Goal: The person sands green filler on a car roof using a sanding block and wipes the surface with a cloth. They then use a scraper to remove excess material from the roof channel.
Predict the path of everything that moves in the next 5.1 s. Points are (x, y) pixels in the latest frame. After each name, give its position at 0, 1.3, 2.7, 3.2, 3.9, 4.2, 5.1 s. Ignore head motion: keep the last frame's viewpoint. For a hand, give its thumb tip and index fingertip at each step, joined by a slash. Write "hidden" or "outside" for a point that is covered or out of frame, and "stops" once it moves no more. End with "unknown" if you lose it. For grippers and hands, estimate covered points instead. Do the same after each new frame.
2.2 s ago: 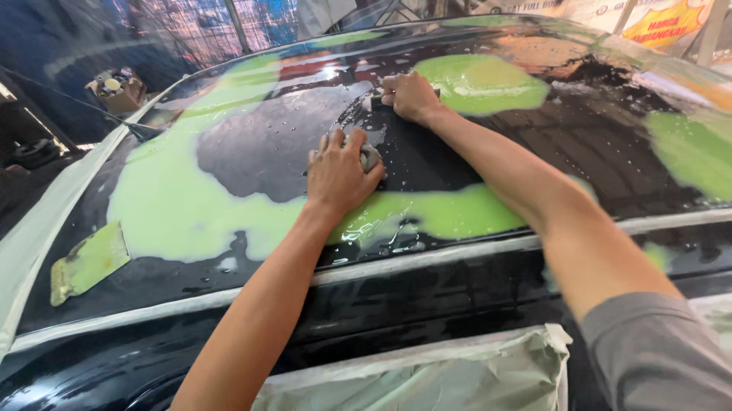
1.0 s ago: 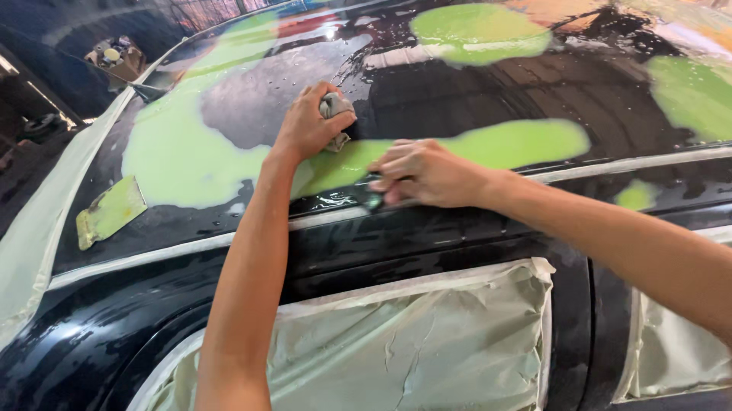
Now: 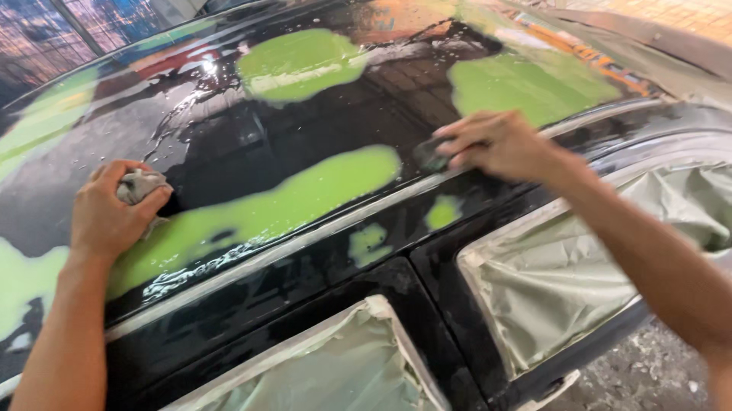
crumpled grey cloth: (141, 190) (60, 177) (3, 254) outside stops
dark sanding block: (436, 154) (117, 229) (153, 199) (204, 174) (140, 218) (142, 221) (141, 227)
left hand: (165, 190)/(144, 175) (123, 158)/(121, 145) (101, 236)/(45, 188) (10, 285)/outside outside outside (88, 293)/(51, 212)
right hand: (461, 159)/(450, 151) (120, 230)/(115, 218) (157, 198)/(161, 193) (207, 184)/(206, 174) (135, 225)/(142, 218) (138, 231)/(143, 221) (148, 233)/(149, 224)

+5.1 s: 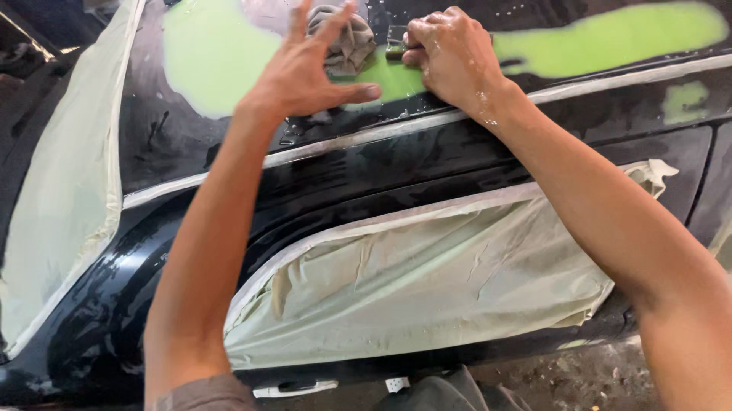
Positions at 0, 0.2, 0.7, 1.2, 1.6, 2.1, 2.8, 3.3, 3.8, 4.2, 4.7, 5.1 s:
crumpled grey cloth: (347, 40) (350, 38) outside outside outside outside outside outside outside outside outside outside
dark sanding block: (403, 46) (462, 44) (407, 67) (391, 2) (420, 65) outside outside outside outside outside outside outside
left hand: (379, 96)/(354, 5) (381, 62)/(358, 35) outside outside (361, 16)/outside (359, 18)/outside outside outside (334, 4)/outside (335, 4)/outside (338, 9)/outside (337, 11)/outside
right hand: (407, 53)/(412, 42) (470, 57)/(472, 38) (418, 78)/(416, 61) (406, 10)/(396, 3) (439, 63)/(428, 51) outside (392, 3)/outside outside outside outside outside outside

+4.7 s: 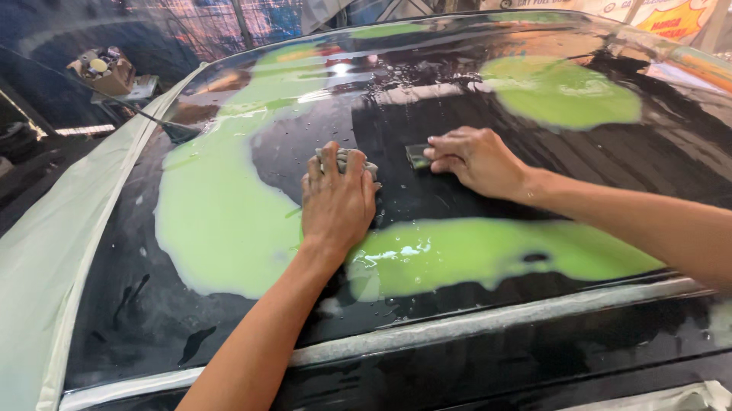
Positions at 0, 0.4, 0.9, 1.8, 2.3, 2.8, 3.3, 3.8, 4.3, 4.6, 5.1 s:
crumpled grey cloth: (355, 167) (353, 169) (351, 163) (317, 164) (278, 149) (283, 150) (333, 151) (484, 125) (467, 130) (468, 127) (460, 127)
dark sanding block: (422, 156) (379, 89) (361, 93) (373, 217) (362, 216) (353, 180) (437, 96) (503, 81) (519, 98) (565, 216) (612, 280)
left hand: (368, 175)/(358, 158) (366, 177)/(358, 160) (373, 175)/(354, 154) (343, 163)/(319, 154) (293, 145)/(269, 140) (304, 151)/(284, 142) (357, 164)/(333, 142) (496, 140)/(486, 113) (479, 146)/(468, 118) (472, 148)/(475, 119) (467, 143)/(469, 117)
right hand: (434, 159)/(431, 147) (384, 93)/(378, 89) (362, 92)/(365, 89) (388, 224)/(386, 215) (389, 223)/(379, 217) (376, 186)/(376, 188) (458, 98)/(449, 98) (513, 80)/(505, 78) (531, 99)/(527, 101) (598, 221)/(588, 205) (641, 295)/(619, 289)

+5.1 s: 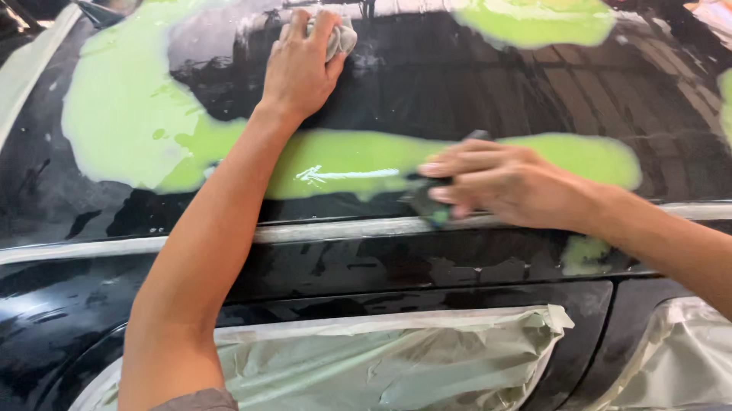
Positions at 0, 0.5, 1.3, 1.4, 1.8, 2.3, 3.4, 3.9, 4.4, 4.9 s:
crumpled grey cloth: (332, 37) (320, 45) (307, 46) (307, 48) (292, 37) (257, 30) (217, 40) (189, 43) (176, 34) (172, 36)
dark sanding block: (435, 194) (314, 204) (401, 42) (414, 97) outside (305, 5) (269, 85) (251, 116) (228, 79) (194, 52)
left hand: (344, 56)/(340, 25) (326, 62)/(322, 33) (329, 66)/(303, 30) (328, 61)/(303, 30) (302, 50)/(280, 18) (272, 44)/(249, 13) (228, 58)/(214, 28) (200, 55)/(181, 30) (190, 48)/(168, 22) (181, 45)/(163, 25)
right hand: (460, 209)/(436, 202) (333, 221)/(318, 204) (418, 43)/(416, 41) (435, 105)/(429, 88) outside (330, 12)/(318, 10) (291, 90)/(283, 81) (267, 120)/(256, 104) (250, 85)/(246, 78) (215, 55)/(207, 54)

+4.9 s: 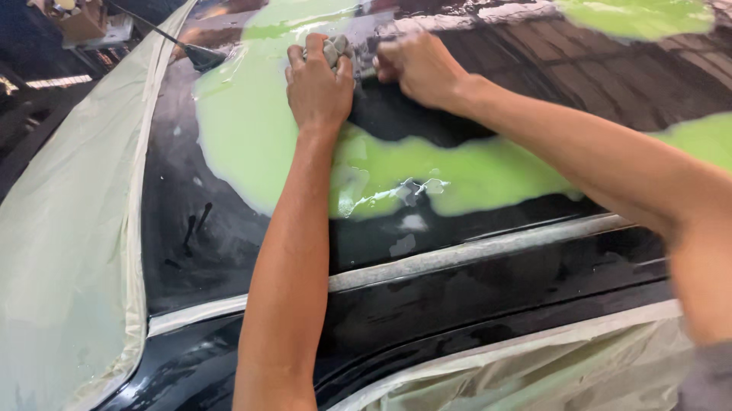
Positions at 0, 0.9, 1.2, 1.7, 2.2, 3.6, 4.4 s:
crumpled grey cloth: (333, 50) (279, 33) (285, 37) (302, 72) hidden outside outside
dark sanding block: (369, 64) (329, 102) (337, 109) (494, 26) (544, 45) (534, 119) (451, 53)
left hand: (343, 59)/(325, 39) (289, 40)/(269, 31) (304, 41)/(280, 31) (330, 90)/(302, 58) unknown
right hand: (392, 66)/(383, 65) (353, 103)/(351, 100) (373, 108)/(360, 102) (507, 44)/(509, 37) (545, 64)/(548, 35) (531, 131)/(524, 112) (459, 67)/(445, 56)

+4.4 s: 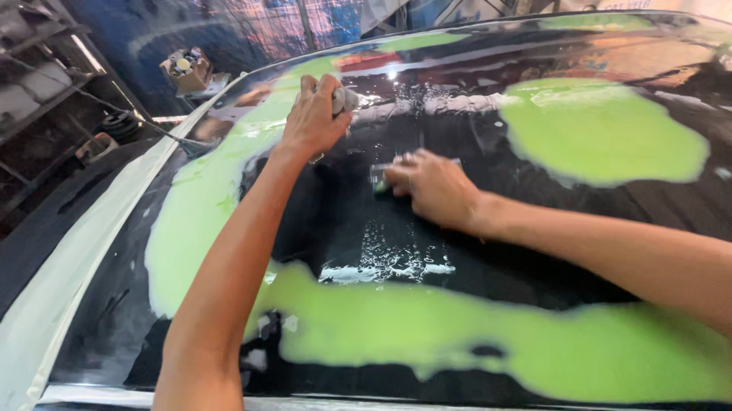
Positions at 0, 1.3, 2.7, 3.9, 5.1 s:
crumpled grey cloth: (340, 99) (264, 169) (271, 179) (267, 179) (253, 191)
dark sanding block: (398, 177) (303, 129) (479, 186) (512, 176) (707, 306)
left hand: (349, 117)/(337, 84) (270, 183)/(260, 161) (276, 188)/(269, 170) (274, 185)/(266, 173) (271, 194)/(254, 181)
right hand: (406, 190)/(392, 180) (312, 133)/(310, 136) (504, 197)/(493, 190) (540, 182)/(527, 170) outside

